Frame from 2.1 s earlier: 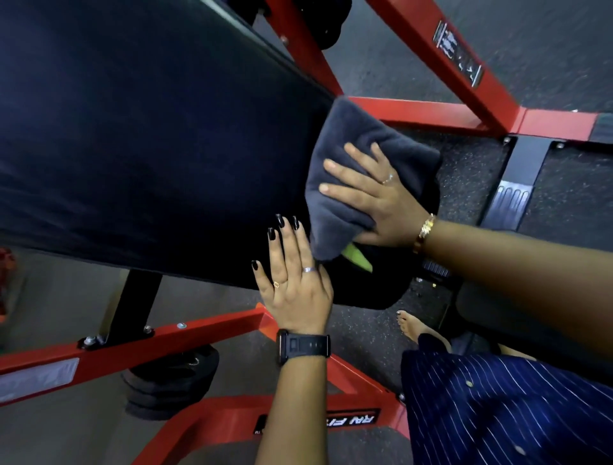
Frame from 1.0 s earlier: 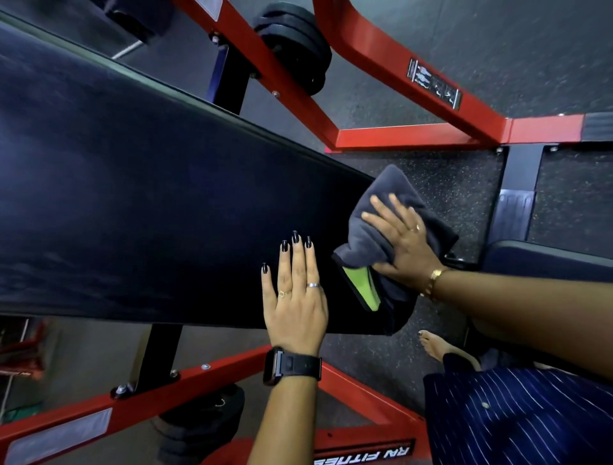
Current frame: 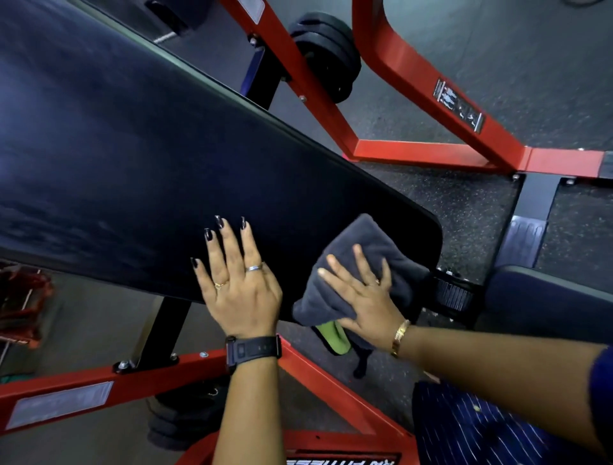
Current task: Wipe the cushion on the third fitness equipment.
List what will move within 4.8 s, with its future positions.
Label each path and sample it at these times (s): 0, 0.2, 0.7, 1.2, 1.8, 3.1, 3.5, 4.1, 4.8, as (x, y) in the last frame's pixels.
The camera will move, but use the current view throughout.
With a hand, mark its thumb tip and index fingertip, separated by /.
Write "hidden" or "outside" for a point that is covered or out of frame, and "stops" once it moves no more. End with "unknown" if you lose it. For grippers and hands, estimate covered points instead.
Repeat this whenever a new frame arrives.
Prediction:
grey and green towel: (359, 280) (310, 231) (184, 141) outside outside (74, 40) (171, 97) (225, 126) (294, 160)
left hand: (245, 256)/(232, 222) (193, 244)/(171, 208) outside outside outside outside outside (101, 23)/(121, 21) (217, 85)/(220, 89)
right hand: (330, 312)/(317, 263) (280, 273)/(252, 225) (160, 192)/(99, 133) outside outside (27, 15)/outside (141, 88)/(124, 11) (173, 115)/(181, 39) (262, 143)/(263, 85)

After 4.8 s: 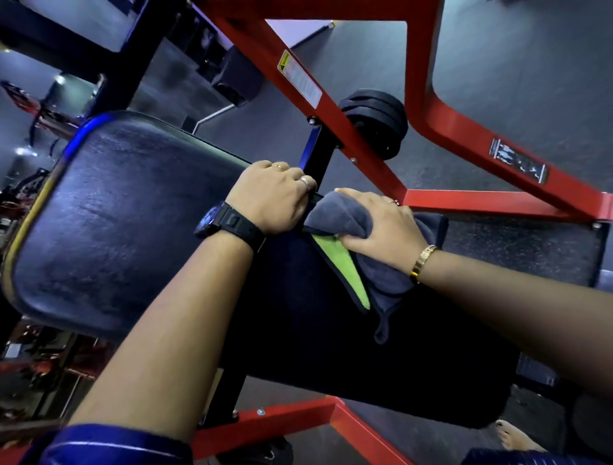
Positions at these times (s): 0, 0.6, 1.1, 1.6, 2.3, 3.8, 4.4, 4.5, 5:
grey and green towel: (374, 251) (442, 276) (455, 282) (463, 289) (487, 298) (464, 361) (445, 364) (446, 363) (418, 375)
left hand: (308, 193)/(306, 191) (353, 207)/(371, 206) (360, 210)/(382, 210) (381, 219)/(405, 219) (430, 243)/(453, 243) (383, 231)/(386, 220) (388, 271)/(394, 246) (386, 276)/(393, 251) (348, 294)/(360, 267)
right hand: (346, 239)/(344, 187) (419, 279)/(411, 223) (425, 284)/(417, 227) (437, 288)/(430, 230) (459, 301)/(457, 250) (445, 341)/(470, 305) (423, 375)/(422, 322) (424, 379)/(419, 325) (416, 406)/(379, 402)

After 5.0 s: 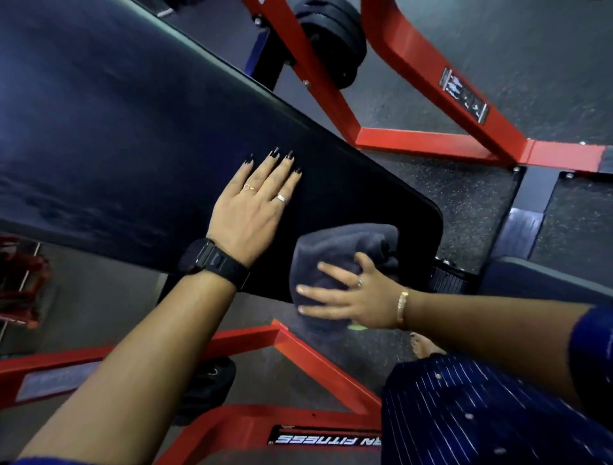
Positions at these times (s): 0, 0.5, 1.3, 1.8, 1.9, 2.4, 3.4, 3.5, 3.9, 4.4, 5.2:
grey and green towel: (340, 276) (306, 265) (107, 205) (52, 179) outside outside outside outside outside outside (115, 223)
left hand: (273, 192)/(288, 165) (124, 187)/(129, 139) outside outside outside outside (143, 232)/(59, 222) (148, 234)/(66, 222) (148, 233)/(67, 223) (165, 247)/(85, 242) (76, 275)/(98, 269)
right hand: (336, 303)/(301, 299) (295, 293)/(267, 298) (93, 246)/(34, 237) (48, 212)/outside (14, 185)/outside outside outside outside outside (31, 249)/outside (76, 169)/(29, 127)

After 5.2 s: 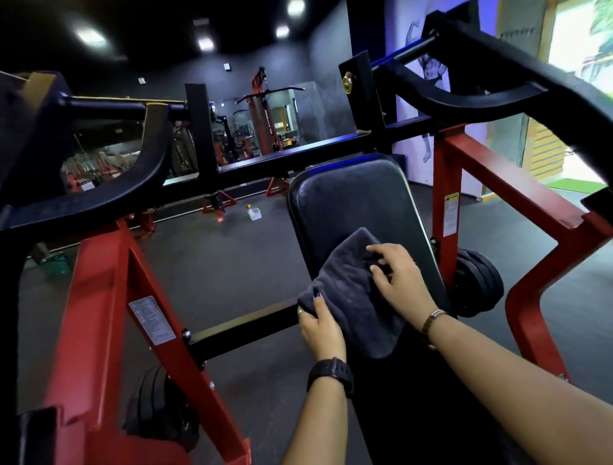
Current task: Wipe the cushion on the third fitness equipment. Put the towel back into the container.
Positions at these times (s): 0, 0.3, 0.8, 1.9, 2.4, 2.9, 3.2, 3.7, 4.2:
grey and green towel: (354, 291) (357, 312) (381, 335) (462, 381) outside hidden hidden hidden hidden
left hand: (316, 294)/(311, 297) (310, 299)/(305, 302) (312, 301)/(306, 301) (394, 318)/(371, 302) (546, 439)/(493, 376) unknown
right hand: (372, 266)/(372, 244) (372, 284)/(386, 256) (428, 289)/(429, 288) (558, 353)/(555, 321) outside unknown

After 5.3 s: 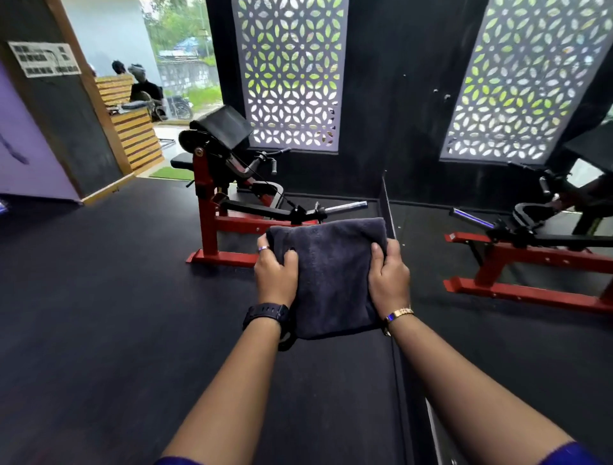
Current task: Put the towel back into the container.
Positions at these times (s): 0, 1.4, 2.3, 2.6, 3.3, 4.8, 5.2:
grey and green towel: (331, 278) (138, 147) outside outside outside outside outside
left hand: (289, 250)/(275, 233) (108, 140)/(92, 123) outside outside outside outside outside
right hand: (378, 246)/(380, 247) (152, 139)/(146, 123) (1, 131)/outside outside outside outside outside

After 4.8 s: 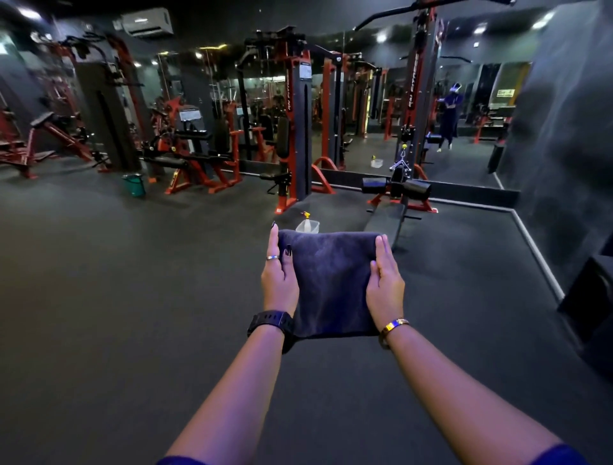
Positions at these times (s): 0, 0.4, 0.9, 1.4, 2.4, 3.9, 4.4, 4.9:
grey and green towel: (331, 284) (317, 221) (309, 185) (287, 167) (285, 157) (302, 169) (304, 175) (306, 192)
left hand: (287, 248)/(276, 223) (288, 198)/(280, 182) (287, 168)/(281, 158) (270, 156)/(266, 148) (275, 147)/(272, 142) (296, 162)/(297, 161) (303, 170)/(301, 170) (304, 192)/(304, 189)
right hand: (377, 263)/(379, 236) (345, 209)/(346, 192) (328, 177)/(329, 165) (303, 163)/(304, 153) (298, 155)/(299, 149) (312, 168)/(311, 166) (314, 175)/(313, 174) (311, 192)/(315, 190)

